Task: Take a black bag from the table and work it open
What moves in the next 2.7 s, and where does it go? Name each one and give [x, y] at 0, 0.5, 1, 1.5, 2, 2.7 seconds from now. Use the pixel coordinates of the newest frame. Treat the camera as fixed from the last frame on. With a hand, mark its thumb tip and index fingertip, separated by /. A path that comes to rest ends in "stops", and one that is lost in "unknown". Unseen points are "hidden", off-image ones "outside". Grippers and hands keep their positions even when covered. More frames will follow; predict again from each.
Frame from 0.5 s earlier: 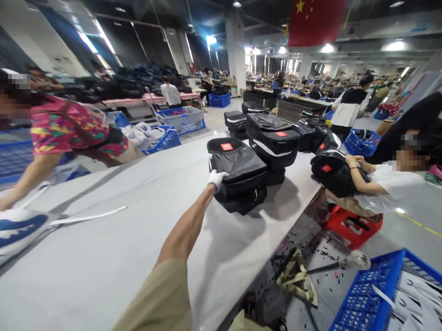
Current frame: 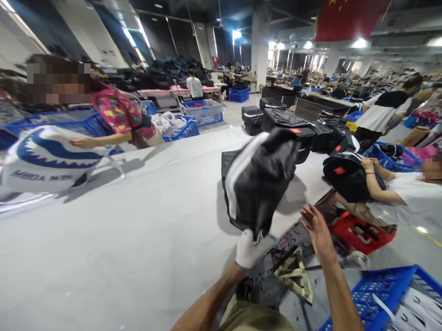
black bag with white stripe and red label: [259, 181] [278, 245] [273, 240] [289, 247] [268, 232] [248, 225]
left hand: [259, 236]/[257, 233] [274, 290]/[276, 291] [284, 269]/[283, 270] [260, 228]/[263, 227] [253, 228]/[254, 236] [241, 243]/[235, 233]
right hand: [315, 218]/[308, 207] [278, 279]/[282, 246] [287, 249]/[284, 232] [309, 243]/[307, 217] [273, 210]/[280, 205] [242, 196]/[250, 193]

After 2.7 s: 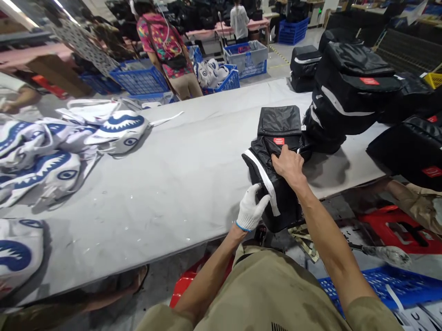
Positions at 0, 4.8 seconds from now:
black bag with white stripe and red label: [276, 183] [299, 226]
left hand: [266, 196]/[261, 186] [277, 242]/[276, 240]
right hand: [275, 154]/[283, 153] [319, 245]/[324, 234]

